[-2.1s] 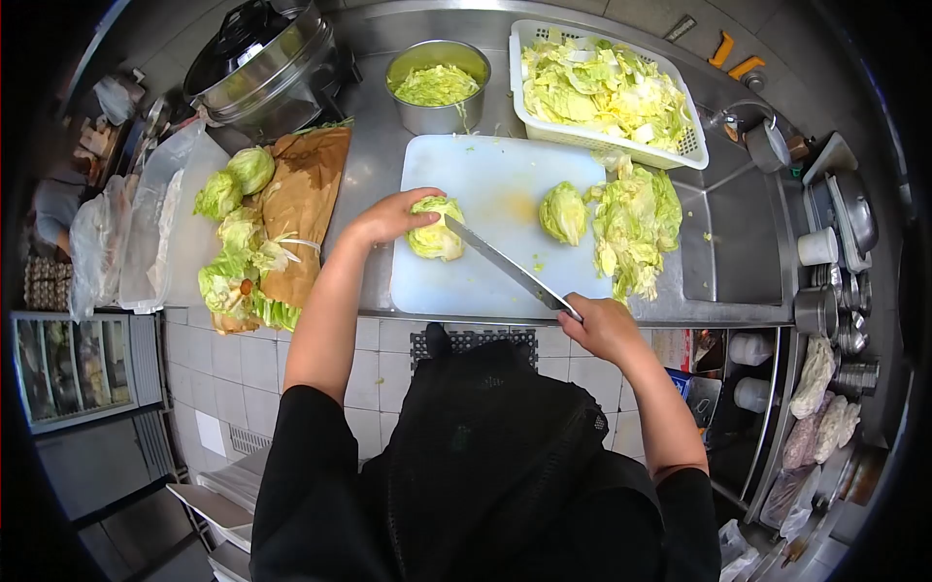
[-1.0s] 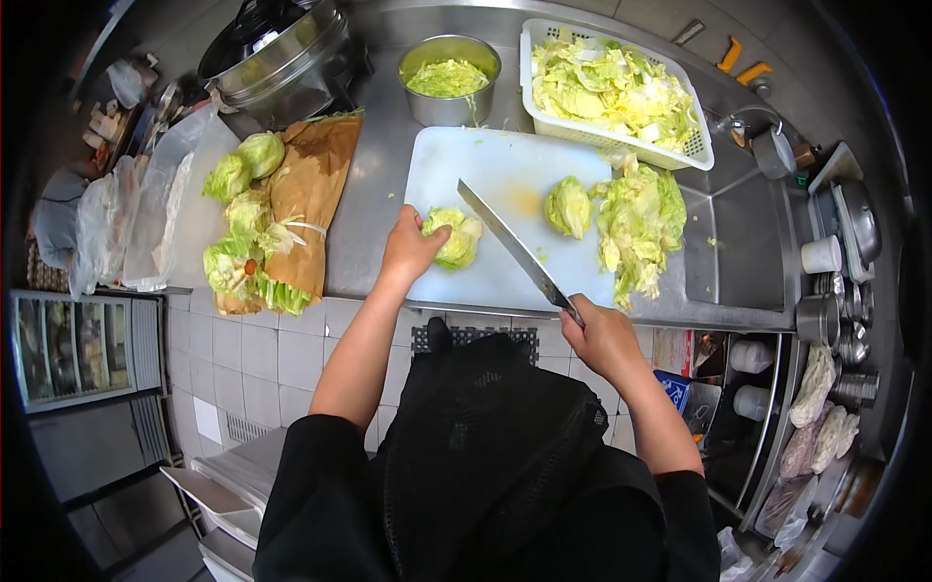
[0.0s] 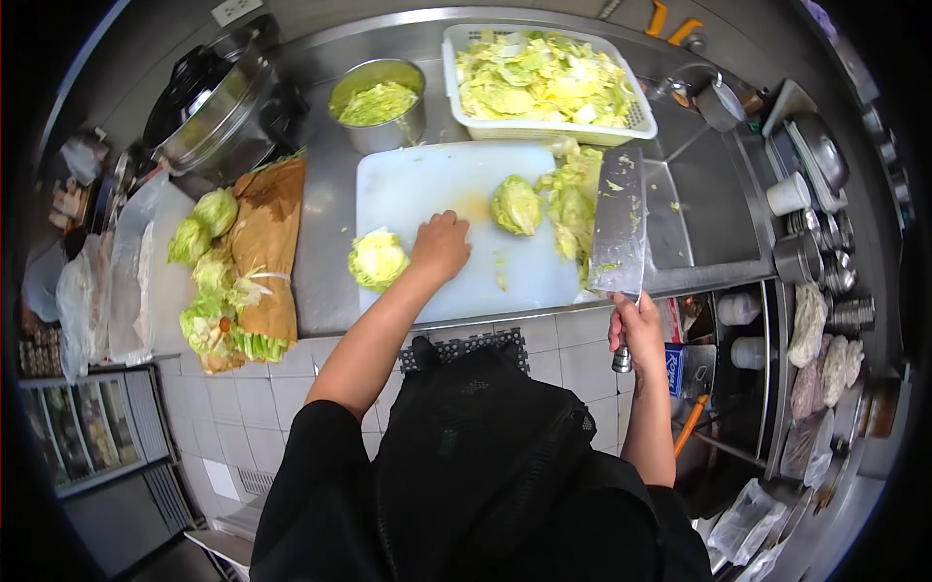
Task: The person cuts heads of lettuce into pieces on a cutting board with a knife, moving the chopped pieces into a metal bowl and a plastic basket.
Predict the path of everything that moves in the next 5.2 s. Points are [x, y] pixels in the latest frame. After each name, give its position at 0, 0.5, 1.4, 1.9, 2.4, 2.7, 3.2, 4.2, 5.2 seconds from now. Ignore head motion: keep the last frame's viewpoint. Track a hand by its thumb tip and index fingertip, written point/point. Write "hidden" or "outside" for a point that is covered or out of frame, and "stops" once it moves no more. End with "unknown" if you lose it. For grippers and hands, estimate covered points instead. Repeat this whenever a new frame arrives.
large steel kitchen knife: [620, 247] [679, 286] [487, 250] [485, 249] [443, 236] [434, 234] [432, 230] [431, 240] [427, 238]
small peeled lettuce head: [379, 259] [379, 259] [407, 239] [417, 260] [420, 255] stops
left hand: [470, 243]/[466, 222] [601, 266]/[602, 255] [409, 262]/[392, 234] [406, 247]/[408, 238] [412, 244]/[414, 234] [411, 245]/[412, 235] [413, 245]/[413, 236] [413, 253]/[410, 240] [405, 264]/[402, 248]
right hand: [616, 295]/[611, 300] [664, 327]/[655, 327] [523, 304]/[528, 288] [512, 290]/[525, 282] [483, 271]/[489, 262] [480, 268]/[485, 260] [480, 264]/[486, 258] [483, 275]/[487, 266] [470, 274]/[476, 268]

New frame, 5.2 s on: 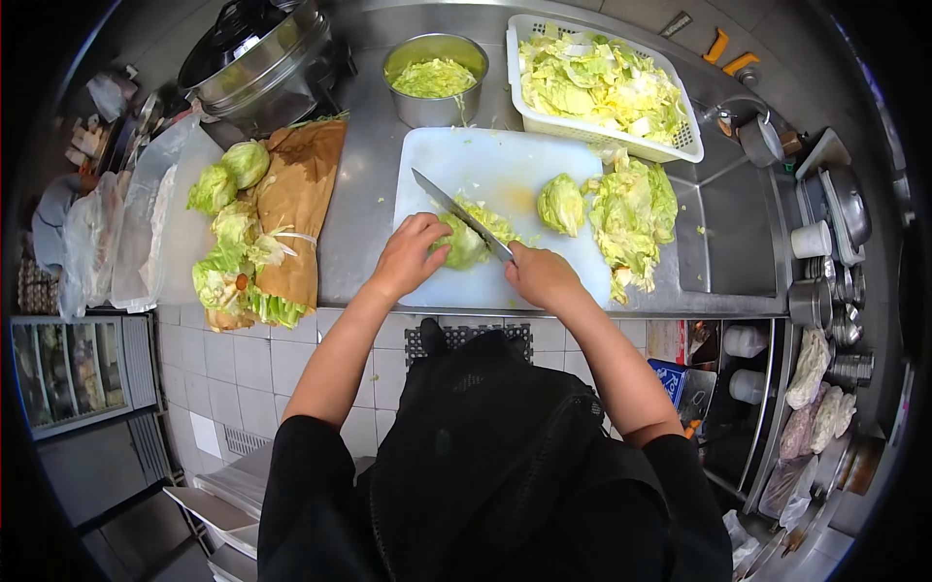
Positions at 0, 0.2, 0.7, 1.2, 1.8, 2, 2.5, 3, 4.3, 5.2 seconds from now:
small peeled lettuce head: [466, 237] [470, 239] [468, 237] [468, 237] [468, 237] [468, 235] [467, 236] [471, 234] [473, 233] [484, 229]
right hand: [511, 266]/[516, 261] [526, 263]/[535, 257] [510, 258]/[514, 253] [523, 264]/[527, 254] [504, 269]/[512, 262] [511, 263]/[517, 256] [522, 266]/[525, 258] [504, 263]/[510, 258] [505, 262]/[510, 256] [514, 275]/[519, 267]

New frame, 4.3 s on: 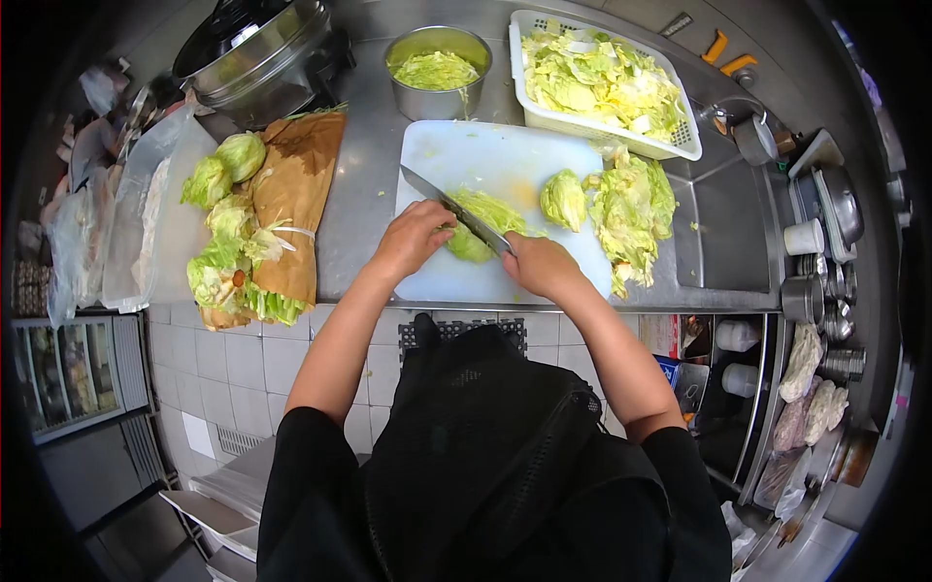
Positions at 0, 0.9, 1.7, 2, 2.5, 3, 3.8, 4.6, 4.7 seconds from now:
small peeled lettuce head: [478, 227] [489, 223] [491, 222] stops

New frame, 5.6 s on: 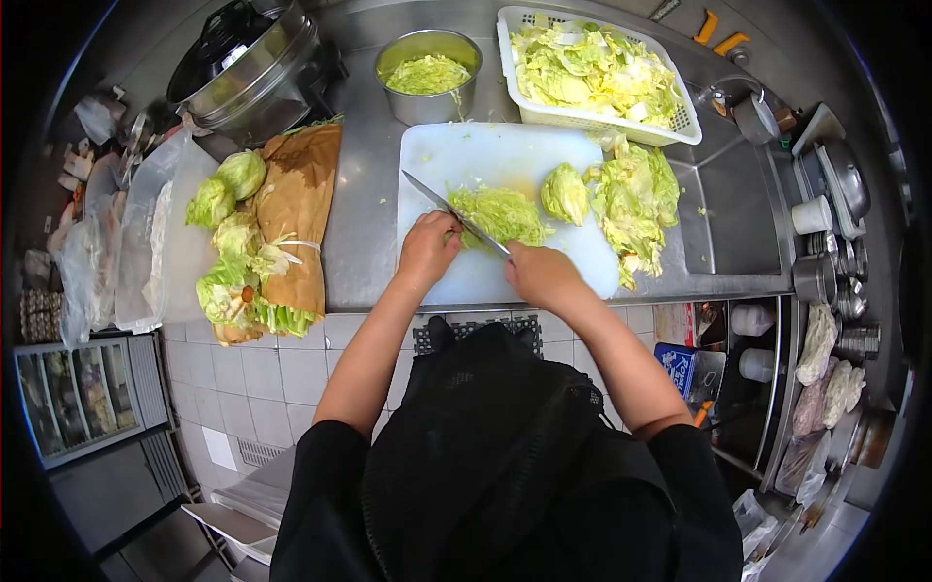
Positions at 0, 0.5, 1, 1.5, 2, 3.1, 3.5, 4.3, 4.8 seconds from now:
large steel kitchen knife: [467, 224] [470, 218] [457, 220] [450, 231] [482, 220] [460, 55] [568, 96] [548, 252] [511, 246]
small peeled lettuce head: [497, 217] [493, 215] [494, 215] [492, 218] [503, 220] [431, 39] [425, 58] hidden hidden
small peeled lettuce head: [565, 194] [565, 194] [565, 194] [565, 194] [565, 194] [565, 194] [565, 194] [469, 190] [472, 189]
left hand: [454, 236]/[454, 228] [452, 235]/[452, 229] [448, 239]/[447, 231] [442, 245]/[441, 240] [444, 235]/[439, 226] [417, 13]/[415, 10] [461, 57]/[456, 69] [469, 177]/[470, 161] [472, 180]/[475, 166]
right hand: [508, 262]/[514, 259] [511, 255]/[516, 248] [498, 257]/[504, 250] [495, 266]/[499, 260] [518, 268]/[521, 263] [463, 91]/[469, 96] [579, 155]/[584, 153] [591, 312]/[602, 307] [559, 286]/[564, 281]

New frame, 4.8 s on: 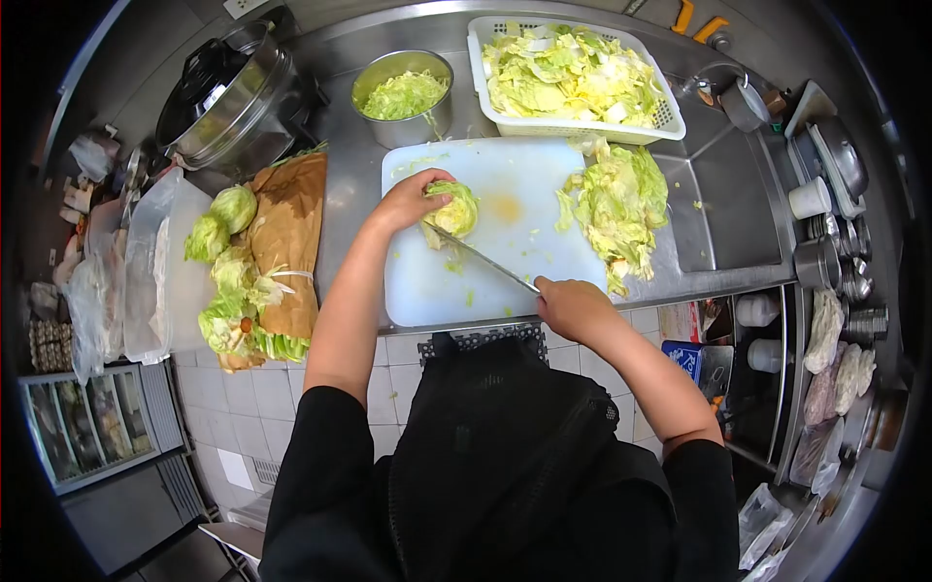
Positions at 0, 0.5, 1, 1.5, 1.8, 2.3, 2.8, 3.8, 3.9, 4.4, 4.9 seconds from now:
large steel kitchen knife: [491, 263] [519, 265] [518, 264] [494, 225] [608, 222] [541, 247] [495, 251] [480, 243] [475, 241] [484, 236] [464, 235]
small peeled lettuce head: [450, 210] [425, 219] [398, 217] [353, 198] [418, 215] [455, 250] [463, 253] stops
left hand: [450, 201]/[453, 186] [429, 226]/[405, 218] [393, 211]/[377, 211] [339, 193]/[338, 189] [414, 220]/[400, 200] [442, 268]/[441, 250] [452, 235]/[455, 226] [450, 235]/[448, 228] [450, 232]/[448, 224] [442, 238]/[443, 229] [445, 239]/[446, 228]
right hand: [541, 301]/[547, 294] [558, 321]/[568, 317] [540, 309]/[545, 309] [513, 255]/[520, 255] [609, 262]/[612, 263] [558, 293]/[571, 289] [537, 302]/[541, 288] [520, 295]/[522, 281] [509, 289]/[512, 276] [532, 282]/[533, 267] [509, 283]/[511, 272]

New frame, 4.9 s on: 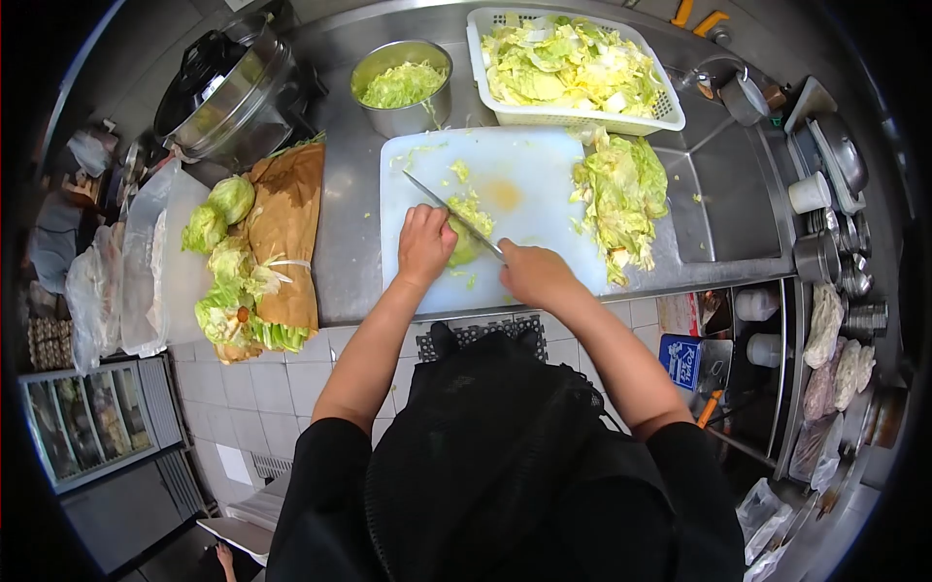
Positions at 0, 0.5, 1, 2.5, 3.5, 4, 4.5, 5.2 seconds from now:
large steel kitchen knife: [463, 223] [478, 222] [465, 222] [468, 222] [470, 224] [470, 223] [483, 220] [479, 225]
small peeled lettuce head: [462, 236] [464, 233] [468, 230] [478, 226] stops
right hand: [509, 270]/[510, 259] [533, 267]/[529, 253] [507, 264]/[504, 250] [515, 263]/[508, 252] [509, 269]/[511, 257] [516, 270]/[517, 257] [534, 265]/[531, 251] [529, 271]/[527, 259]

